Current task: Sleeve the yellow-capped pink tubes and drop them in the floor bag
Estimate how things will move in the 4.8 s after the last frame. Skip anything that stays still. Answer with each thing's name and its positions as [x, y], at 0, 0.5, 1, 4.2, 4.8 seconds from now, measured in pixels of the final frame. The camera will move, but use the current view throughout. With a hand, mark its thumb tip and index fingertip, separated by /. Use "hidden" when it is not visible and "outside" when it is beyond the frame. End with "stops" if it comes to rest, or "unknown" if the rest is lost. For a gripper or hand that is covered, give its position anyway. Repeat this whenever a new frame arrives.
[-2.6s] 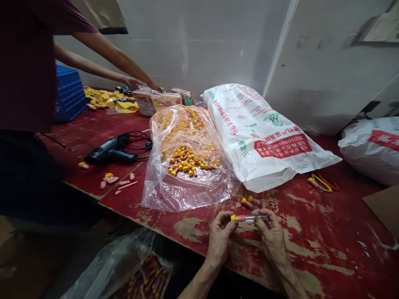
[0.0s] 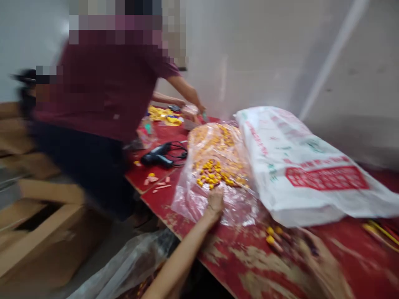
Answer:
yellow-capped pink tube: hidden [263, 240] [261, 250] [285, 248] [285, 248]
yellow-capped pink tube: hidden hidden hidden [224, 209] [240, 229]
left hand: [220, 195]/[225, 195] [261, 236]/[258, 234] [255, 245]/[260, 256] [225, 204]/[220, 204] [246, 231]/[237, 222]
right hand: [297, 238]/[294, 229] [276, 252]/[266, 236] [266, 259]/[259, 249] [279, 189]/[282, 186] [304, 202]/[305, 199]

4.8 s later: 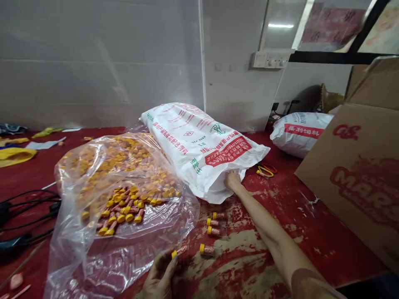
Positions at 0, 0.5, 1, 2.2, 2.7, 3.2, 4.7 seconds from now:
yellow-capped pink tube: [180, 252] [180, 253] [206, 250] [212, 256] stops
yellow-capped pink tube: hidden hidden hidden [140, 220] [157, 229] [141, 236] [215, 272]
left hand: [180, 255]/[173, 249] [177, 258]/[172, 252] [197, 259]/[195, 252] [144, 218]/[146, 217] [158, 236]/[159, 232] [143, 244]/[147, 236] [209, 280]/[212, 262]
right hand: [226, 179]/[227, 176] [227, 182]/[226, 178] [211, 254]/[212, 246] [232, 201]/[228, 197] unknown

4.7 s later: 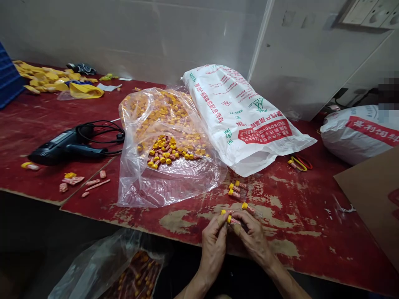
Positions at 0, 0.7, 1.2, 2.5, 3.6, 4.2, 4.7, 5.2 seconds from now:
yellow-capped pink tube: [249, 208] [249, 208] [249, 208] [249, 208] [228, 243] [221, 235] [217, 237] [221, 237]
yellow-capped pink tube: [226, 213] [226, 213] [226, 213] [226, 213] [226, 213] [226, 213] [253, 219] [252, 220]
yellow-capped pink tube: [234, 220] [257, 221] [272, 221] [230, 230] [224, 238] [214, 236] [208, 241] [213, 237]
left hand: [229, 223]/[233, 213] [224, 223]/[224, 216] [244, 230]/[242, 223] [241, 224]/[237, 218] [237, 230]/[234, 223] [225, 225]/[224, 222] [215, 226]/[218, 225] [217, 219]/[223, 218]
right hand: [233, 223]/[229, 218] [273, 225]/[272, 227] [274, 217]/[269, 223] [280, 208]/[282, 215] [266, 214]/[270, 222] [233, 229]/[227, 222] [250, 217]/[254, 223] [251, 214]/[254, 222]

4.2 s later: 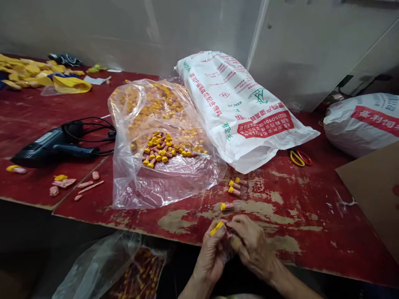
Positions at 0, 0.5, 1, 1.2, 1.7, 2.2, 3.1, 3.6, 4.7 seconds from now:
yellow-capped pink tube: [234, 191] [234, 191] [234, 191] [234, 191] [234, 191] [234, 191] [218, 228] [220, 235] [214, 226]
yellow-capped pink tube: [234, 184] [234, 184] [234, 184] [234, 184] [234, 184] [234, 184] [234, 184] hidden [221, 222]
yellow-capped pink tube: [222, 232] [216, 235] [221, 232] [219, 230] [122, 282] hidden hidden hidden hidden
yellow-capped pink tube: [228, 206] [254, 215] [252, 215] [230, 217] [126, 276] hidden hidden hidden hidden
yellow-capped pink tube: [214, 237] [208, 241] [214, 237] [211, 237] [110, 292] hidden hidden hidden hidden
left hand: [226, 226]/[225, 221] [216, 226]/[218, 225] [218, 218]/[224, 217] [213, 219]/[220, 214] [109, 281]/[117, 268] [122, 260]/[119, 259] [223, 219]/[221, 214] [230, 220]/[227, 217] [223, 219]/[221, 212]
right hand: [234, 229]/[228, 221] [251, 215]/[256, 221] [253, 211]/[255, 219] [235, 221]/[230, 215] [234, 199]/[238, 190] [256, 213]/[260, 222] [238, 185]/[238, 182] [246, 198]/[251, 205] [247, 186]/[248, 188]

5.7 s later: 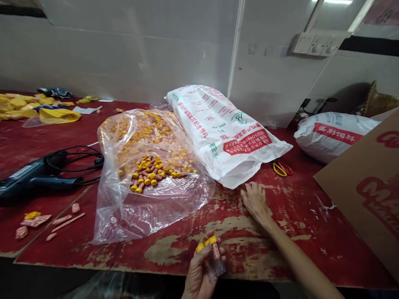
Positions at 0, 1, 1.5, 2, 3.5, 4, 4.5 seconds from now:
yellow-capped pink tube: [203, 252] [210, 250] outside hidden hidden hidden hidden
yellow-capped pink tube: [209, 249] [215, 247] outside hidden hidden hidden hidden
yellow-capped pink tube: [216, 248] [220, 244] outside hidden hidden hidden hidden
left hand: [213, 245]/[209, 228] [213, 241]/[211, 233] outside/[130, 295] outside [158, 198]/[163, 190] [156, 199]/[163, 188] [158, 196]/[161, 191]
right hand: [243, 190]/[244, 188] [232, 217]/[232, 218] [213, 248]/[207, 235] [233, 228]/[231, 222] unknown

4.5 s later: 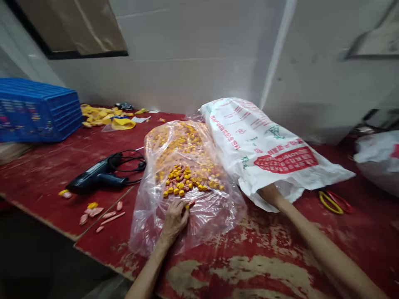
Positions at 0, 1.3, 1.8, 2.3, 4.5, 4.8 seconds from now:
yellow-capped pink tube: [190, 205] [251, 281] [257, 242] stops
yellow-capped pink tube: hidden hidden hidden [186, 205] [248, 248] [248, 248]
yellow-capped pink tube: hidden hidden hidden hidden [201, 211] [223, 237]
left hand: [187, 208]/[191, 203] [250, 290]/[253, 278] [192, 205]/[195, 203] [189, 206]/[187, 201] [202, 212]/[201, 209] [221, 242]/[218, 234]
right hand: [260, 189]/[255, 186] [255, 288]/[248, 280] [271, 238]/[266, 229] [271, 193]/[268, 191] unknown

